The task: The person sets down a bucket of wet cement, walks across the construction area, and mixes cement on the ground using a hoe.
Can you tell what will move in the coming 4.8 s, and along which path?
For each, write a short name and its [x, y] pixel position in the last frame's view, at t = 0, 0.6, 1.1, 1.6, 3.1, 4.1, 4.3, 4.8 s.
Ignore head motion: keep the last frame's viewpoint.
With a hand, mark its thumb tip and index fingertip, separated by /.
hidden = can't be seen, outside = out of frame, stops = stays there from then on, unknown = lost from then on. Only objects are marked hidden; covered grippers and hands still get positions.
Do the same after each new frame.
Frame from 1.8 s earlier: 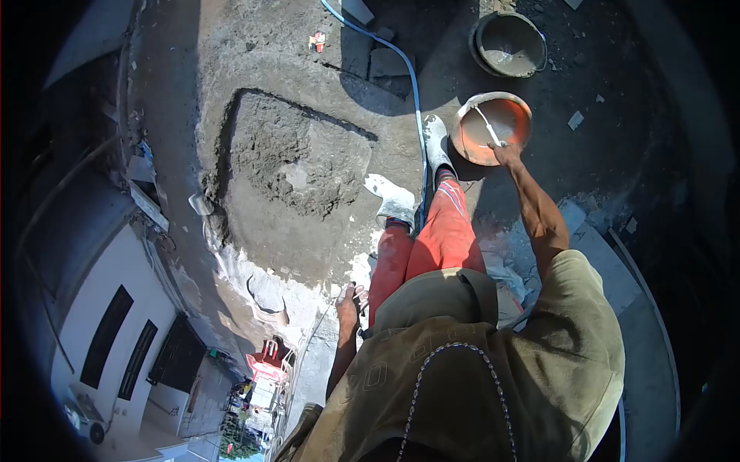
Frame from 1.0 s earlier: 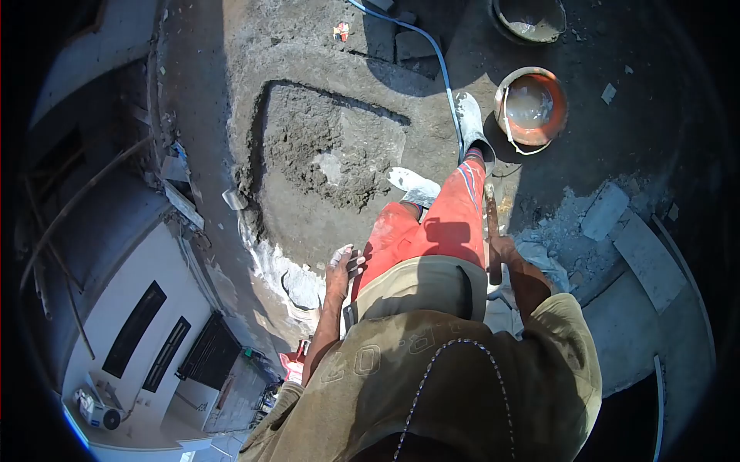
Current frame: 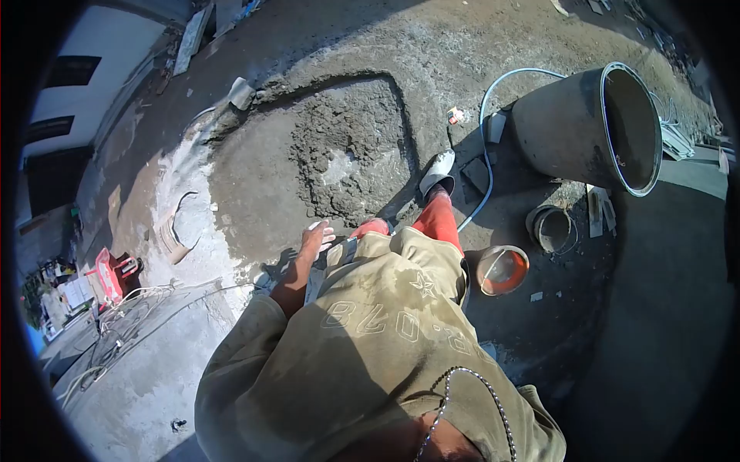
wooden-handled hoe: [479, 227] [507, 137] outside [299, 33] [328, 116] [309, 160] [326, 136] [309, 125]
left hand: [327, 222]/[327, 223] [381, 148]/[370, 145] [367, 87]/[377, 91] [314, 57]/[326, 52] [335, 108]/[338, 109] [312, 174]/[317, 170] [329, 130]/[331, 129] [312, 122]/[316, 121]
right hand: [464, 319]/[461, 326] [527, 184]/[531, 190] [471, 26]/[473, 24] outside [355, 67]/[353, 68] [335, 131]/[332, 132] [345, 89]/[341, 90] [333, 87]/[331, 87]

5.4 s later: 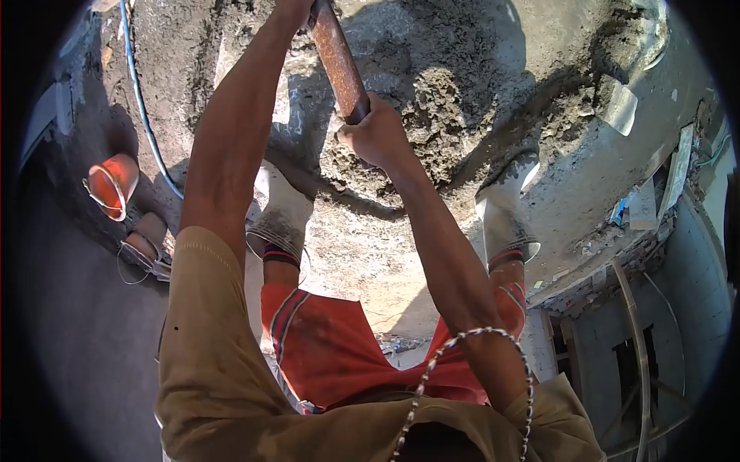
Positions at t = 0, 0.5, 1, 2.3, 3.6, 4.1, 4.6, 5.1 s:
wooden-handled hoe: [330, 40] [384, 162] [376, 21] [520, 69] [435, 228] [305, 92] [347, 89] [243, 115]
left hand: outside [407, 169]/[401, 170] outside [513, 27]/[491, 22] [446, 231]/[438, 232] [309, 58]/[310, 61] [354, 104]/[342, 96] [258, 119]/[239, 113]
right hand: [352, 145]/[361, 124] [410, 293]/[420, 279] [399, 99]/[403, 95] [530, 157]/[524, 149] [406, 360]/[409, 356] [334, 209]/[342, 202] [341, 250]/[349, 248] [269, 224]/[278, 225]

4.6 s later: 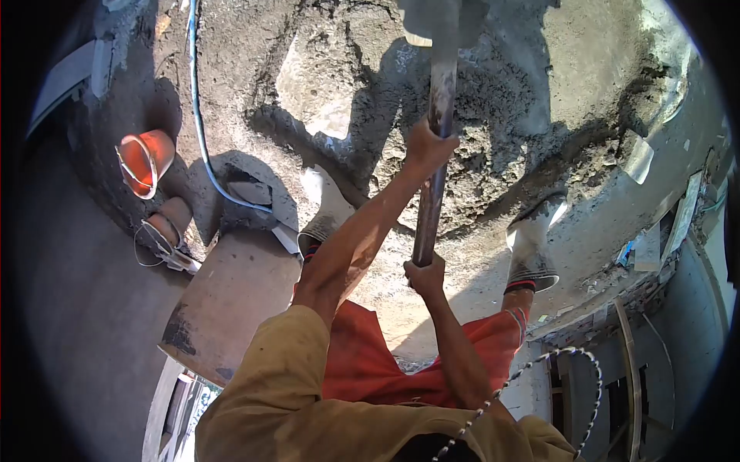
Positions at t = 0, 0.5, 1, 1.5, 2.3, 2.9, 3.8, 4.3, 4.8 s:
wooden-handled hoe: [441, 121] [329, 120] [416, 206] [287, 94] [431, 243] [409, 125] [416, 215] [550, 115] [476, 244]
left hand: [451, 137]/[437, 126] [343, 127]/[321, 117] [434, 243]/[424, 235] [326, 42]/[318, 31] [456, 266]/[452, 265] [417, 98]/[404, 98] [423, 208]/[419, 210] [563, 82]/[556, 79] [497, 274]/[488, 266]
right hand: [406, 263]/[413, 262] [339, 230]/[345, 232] [411, 339]/[418, 337] [242, 147]/[246, 148] [467, 364]/[472, 353] [413, 223]/[423, 214] [432, 327]/[437, 318] [516, 202]/[518, 202] [449, 381]/[447, 369]

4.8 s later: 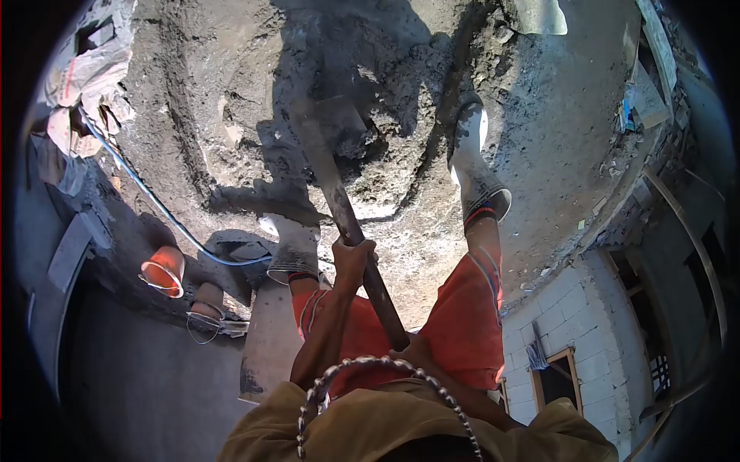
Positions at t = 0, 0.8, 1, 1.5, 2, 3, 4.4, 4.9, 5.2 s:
wooden-handled hoe: [346, 222] [345, 246] [323, 177] [357, 233] [406, 245] [268, 182] [330, 181] [272, 105] [326, 98]
left hand: [372, 239]/[364, 236] [362, 249]/[356, 249] [339, 178]/[331, 177] [367, 218]/[366, 223] [420, 233]/[422, 234] [257, 152]/[261, 153] [346, 186]/[342, 188] [283, 92]/[284, 94] [336, 98]/[333, 103]
right hand: [391, 350]/[394, 338] [366, 363]/[371, 358] [355, 298]/[363, 293] [362, 324]/[366, 326] [537, 240]/[533, 231] [320, 245]/[328, 230] [369, 289]/[379, 282] [345, 185]/[357, 160] [373, 180]/[383, 164]

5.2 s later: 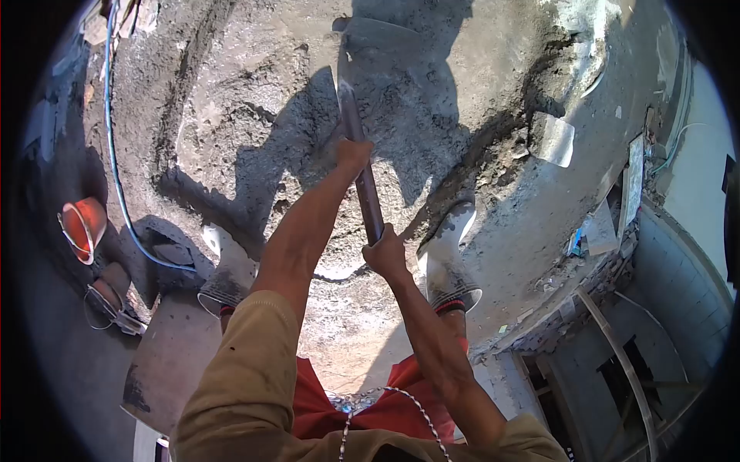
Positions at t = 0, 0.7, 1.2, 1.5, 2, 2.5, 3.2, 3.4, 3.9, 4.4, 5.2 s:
wooden-handled hoe: [356, 139] [395, 106] [345, 252] [262, 194] [270, 182] [251, 202] [251, 268] [304, 285] [401, 286] [386, 264] [294, 276]
left hand: [362, 143]/[354, 146] [405, 129]/[399, 133] [362, 302]/[350, 295] [281, 234]/[261, 221] [287, 171]/[283, 178] [260, 224]/[255, 231] [258, 258]/[260, 261] [312, 275]/[312, 279] [416, 272]/[419, 272] [397, 251]/[396, 254] [314, 287]/[308, 286]
right hand: [369, 245]/[383, 232] [417, 227]/[428, 217] [348, 346]/[362, 337] [285, 340]/[297, 323] [277, 304]/[285, 297] [274, 343]/[282, 340] [301, 351]/[307, 344] [359, 366]/[362, 358] [516, 301]/[514, 286] [460, 348]/[461, 329] [341, 392]/[349, 382]

